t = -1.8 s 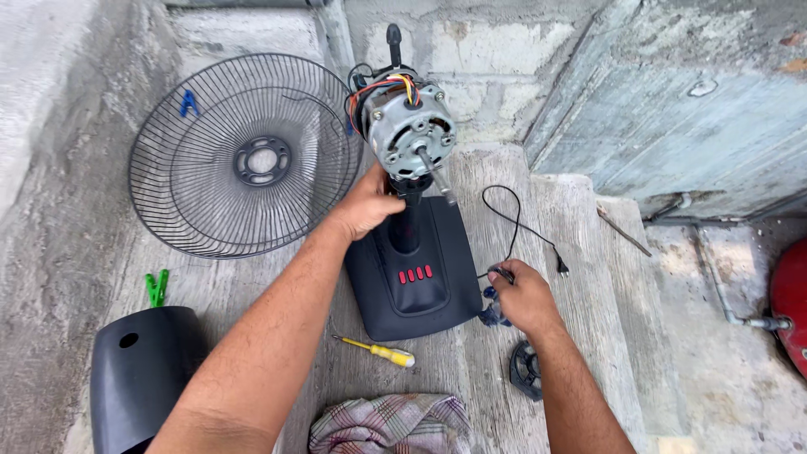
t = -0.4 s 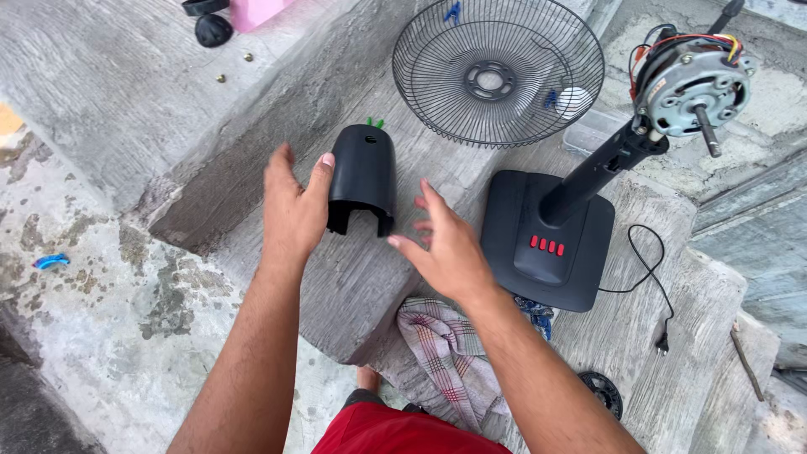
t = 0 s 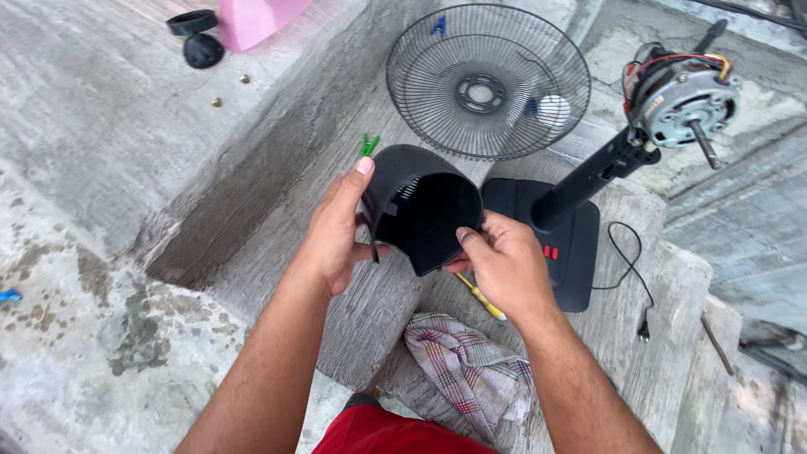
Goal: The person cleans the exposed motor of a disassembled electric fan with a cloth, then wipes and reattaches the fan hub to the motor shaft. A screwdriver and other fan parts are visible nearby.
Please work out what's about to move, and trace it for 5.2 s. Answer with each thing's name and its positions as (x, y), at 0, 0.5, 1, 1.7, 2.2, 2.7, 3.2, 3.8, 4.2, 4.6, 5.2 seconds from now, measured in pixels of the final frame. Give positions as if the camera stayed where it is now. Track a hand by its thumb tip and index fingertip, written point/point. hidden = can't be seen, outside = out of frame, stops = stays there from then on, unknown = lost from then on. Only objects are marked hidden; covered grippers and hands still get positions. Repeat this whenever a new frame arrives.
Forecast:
dark grey plastic motor housing: (420, 206) (551, 181) (545, 90) (311, 208) stops
round black plastic hub plate: (611, 399) (611, 399) (611, 399) (609, 395) (635, 372) (625, 413) (595, 325) (521, 261) (543, 274) (568, 289) (557, 278)
plaid cloth: (467, 372) (467, 372) (467, 372) (467, 372) (467, 372) (467, 372) (467, 372) (513, 409) (533, 348) (512, 372) (520, 367)
left hand: (360, 160)/(363, 167) (533, 186)/(526, 121) (563, 128)/(519, 40) (299, 226)/(286, 219) (473, 275)/(459, 240) (552, 330)/(546, 273) (569, 320)/(565, 303) (501, 252)/(508, 243) (553, 267)/(569, 267) (542, 267)/(574, 265) (531, 251)/(563, 242)
right hand: (455, 227)/(445, 229) (619, 272)/(649, 209) (790, 233)/outside (585, 422)/(607, 412) (656, 408)/(646, 401) (620, 445)/(618, 441) (605, 365)/(603, 357) (545, 398)/(542, 386) (550, 343)/(620, 296) (550, 378)/(543, 344) (571, 395)/(560, 351)

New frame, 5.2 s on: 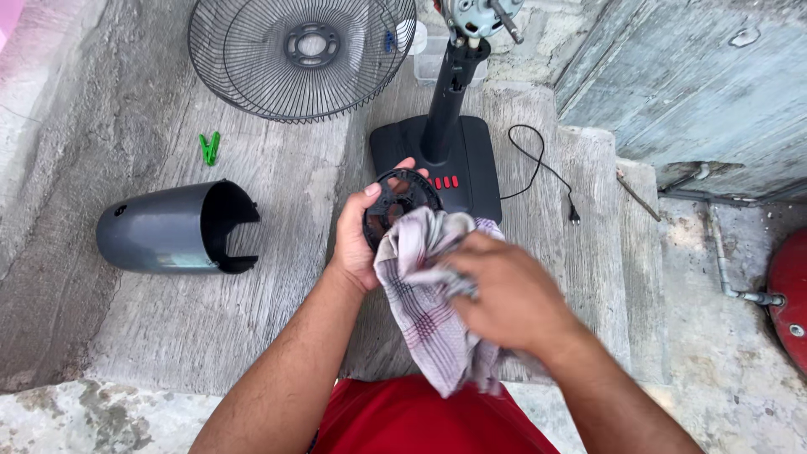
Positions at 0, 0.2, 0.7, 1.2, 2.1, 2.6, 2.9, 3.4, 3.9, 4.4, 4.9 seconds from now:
round black plastic hub plate: (401, 202) (395, 216) (402, 229) (425, 229) (498, 242) (435, 272) (432, 285) (435, 268) (564, 262) (538, 247) (502, 275)
plaid cloth: (431, 296) (487, 213) (489, 224) (592, 178) (416, 343) (397, 309) (395, 305) (400, 306) (416, 295) (423, 302) (418, 311)
left hand: (373, 185)/(411, 163) (380, 183)/(425, 176) (366, 182)/(415, 180) (414, 196)/(417, 213) (450, 319)/(412, 276) (390, 249)/(424, 255) (381, 248)/(418, 257) (389, 245)/(423, 250) (390, 254)/(421, 259) (398, 255)/(433, 260) (393, 264)/(427, 269)
right hand: (459, 304)/(442, 269) (517, 206)/(524, 175) (543, 207)/(546, 182) (649, 187)/(650, 156) (491, 249)/(496, 239) (474, 254)/(465, 244) (471, 268)/(461, 267) (472, 265)/(459, 261) (500, 239)/(482, 235) (470, 224)/(462, 235) (454, 240)/(452, 249)

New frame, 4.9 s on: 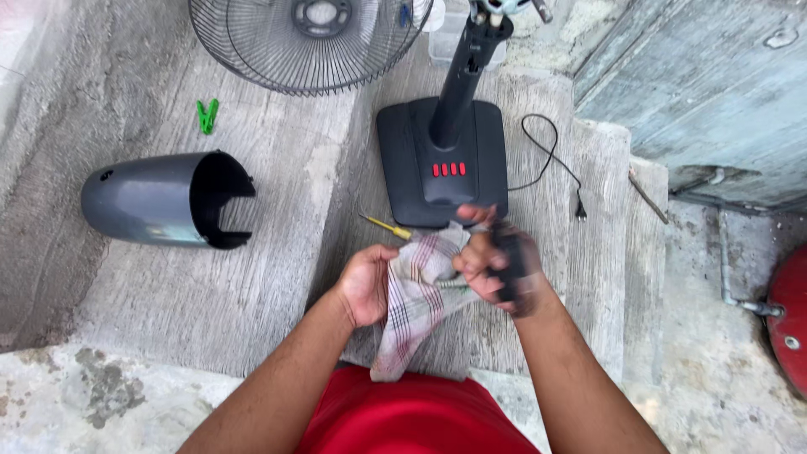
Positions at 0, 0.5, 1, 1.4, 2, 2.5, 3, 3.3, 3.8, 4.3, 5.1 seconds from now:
round black plastic hub plate: (509, 267) (443, 272) (384, 310) (374, 324) (385, 242) (401, 222) (383, 246) (379, 252) (388, 223) (395, 220) (403, 223)
plaid cloth: (419, 296) (386, 295) (342, 305) (326, 304) (385, 205) (407, 193) (392, 225) (386, 233) (411, 229) (516, 274) (391, 293)
left hand: (398, 248)/(432, 255) (402, 243)/(428, 255) (374, 297)/(384, 284) (379, 329)/(376, 307) (394, 273)/(314, 236) (400, 242)/(378, 213) (352, 221)/(373, 222) (365, 206)/(379, 213) (372, 181)/(392, 195) (378, 182)/(417, 200) (380, 192)/(408, 204)
right hand: (463, 227)/(459, 237) (462, 219)/(454, 227) (379, 234)/(388, 230) (360, 248)/(371, 245) (371, 222)/(374, 226) (368, 229)/(373, 229) (362, 229)/(368, 225) (368, 224)/(375, 217) (409, 230)/(405, 202) (411, 249)/(402, 233) (386, 305)/(404, 246)

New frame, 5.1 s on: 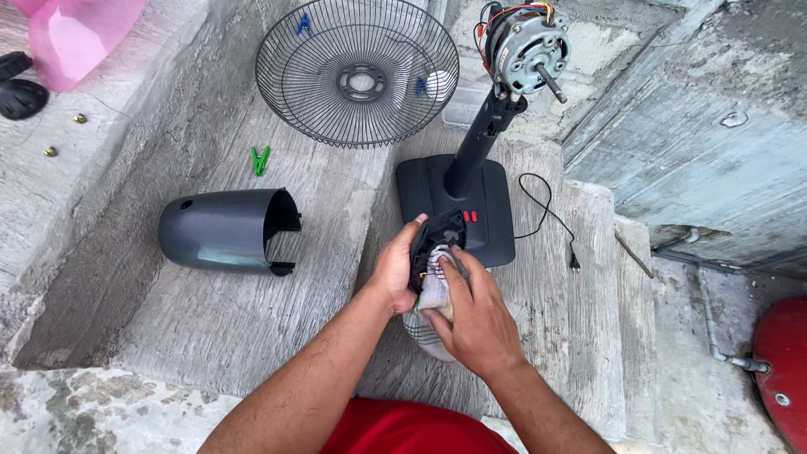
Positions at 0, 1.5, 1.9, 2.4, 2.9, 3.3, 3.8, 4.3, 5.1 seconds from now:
round black plastic hub plate: (436, 246) (467, 268) (471, 253) (477, 245) (467, 254) (462, 245) (429, 230) (474, 274) (448, 222)
plaid cloth: (432, 303) (442, 321) (446, 318) (452, 314) (458, 310) (473, 317) (536, 309) (521, 250) (595, 256)
left hand: (418, 220)/(441, 230) (462, 263)/(448, 264) (483, 279)/(470, 279) (491, 266)/(467, 265) (413, 249)/(451, 239) (447, 262)/(455, 257) (419, 231)/(428, 219) (473, 244)/(484, 252) (416, 197)/(440, 203)
right hand: (427, 315)/(445, 261) (481, 257)/(485, 257) (477, 261)/(479, 247) (492, 242)/(498, 246) (506, 242)/(494, 246) (500, 283)/(510, 269) (542, 315)/(539, 293) (512, 259)/(504, 254) (608, 250)/(596, 230)

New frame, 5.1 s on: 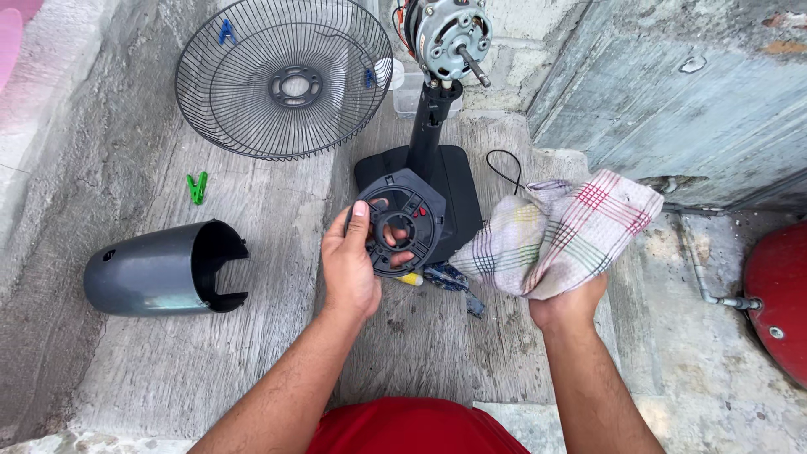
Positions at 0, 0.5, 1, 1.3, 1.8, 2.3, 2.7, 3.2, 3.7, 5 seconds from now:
round black plastic hub plate: (398, 224) (407, 234) (416, 244) (406, 249) (388, 259) hidden hidden hidden (362, 228) (381, 238)
plaid cloth: (561, 236) (424, 263) (482, 210) (423, 248) (446, 261) (384, 255) (385, 262) (385, 291) (438, 281) (392, 352)
left hand: (359, 204)/(388, 205) (413, 251)/(429, 232) (386, 222)/(427, 213) (422, 244)/(432, 232) (369, 212)/(421, 217) (372, 221)/(409, 215) (377, 230)/(407, 217) (399, 206)/(431, 217) (336, 186)/(378, 176) (319, 194)/(405, 171)
right hand: (573, 229)/(560, 207) (440, 265)/(449, 243) (456, 252)/(491, 207) (445, 236)/(465, 194) (486, 255)/(478, 236) (406, 289)/(418, 244) (408, 276)/(410, 253) (434, 312)/(425, 295) (462, 267)/(450, 253) (425, 283)/(419, 283)

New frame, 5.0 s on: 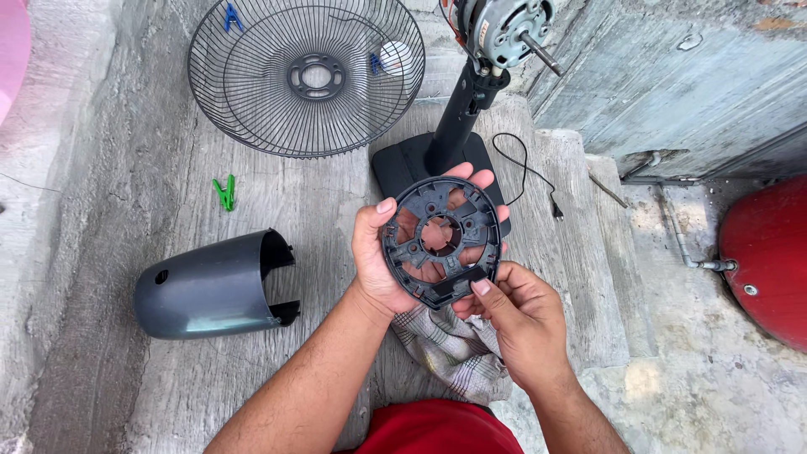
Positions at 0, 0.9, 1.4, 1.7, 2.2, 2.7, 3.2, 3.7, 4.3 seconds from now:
round black plastic hub plate: (440, 240) (418, 211) (407, 227) (422, 234) (461, 218) (466, 214) (454, 207) (438, 203) (438, 200)
plaid cloth: (454, 353) (443, 322) (463, 319) (478, 308) (513, 283) (516, 276) (508, 276) (479, 307) (485, 301)
left hand: (387, 199)/(467, 169) (399, 201)/(410, 186) (392, 234)/(393, 212) (405, 233)/(407, 214) (447, 215)/(453, 197) (456, 207)/(459, 193) (440, 204)/(445, 190) (423, 199)/(422, 191) (422, 202)/(426, 186)
right hand: (482, 282)/(473, 282) (462, 299)/(464, 293) (446, 284)/(447, 244) (467, 269)/(456, 247) (495, 256)/(495, 241) (500, 252)/(500, 235) (495, 247)/(496, 230) (471, 255)/(470, 233) (458, 275)/(450, 258)

